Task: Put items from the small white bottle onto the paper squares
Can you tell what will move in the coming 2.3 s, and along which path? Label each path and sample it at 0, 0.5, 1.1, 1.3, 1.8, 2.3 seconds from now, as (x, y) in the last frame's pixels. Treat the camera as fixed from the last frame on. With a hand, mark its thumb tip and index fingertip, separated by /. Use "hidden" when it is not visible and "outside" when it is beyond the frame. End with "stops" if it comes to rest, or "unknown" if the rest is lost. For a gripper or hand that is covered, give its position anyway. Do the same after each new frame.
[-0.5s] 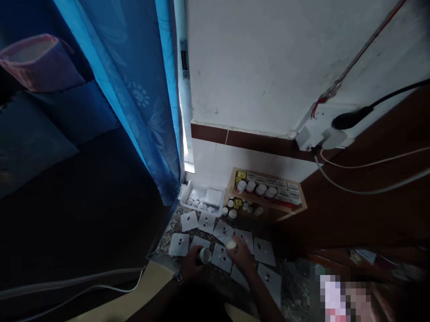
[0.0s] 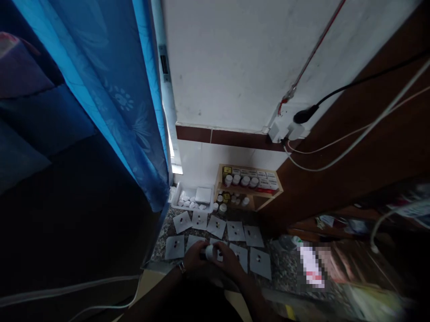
right hand: (215, 261)/(211, 247) (217, 245)/(220, 256) (213, 250)/(212, 248) (211, 253)/(213, 240) (210, 263)/(205, 246) (210, 261)/(208, 247)

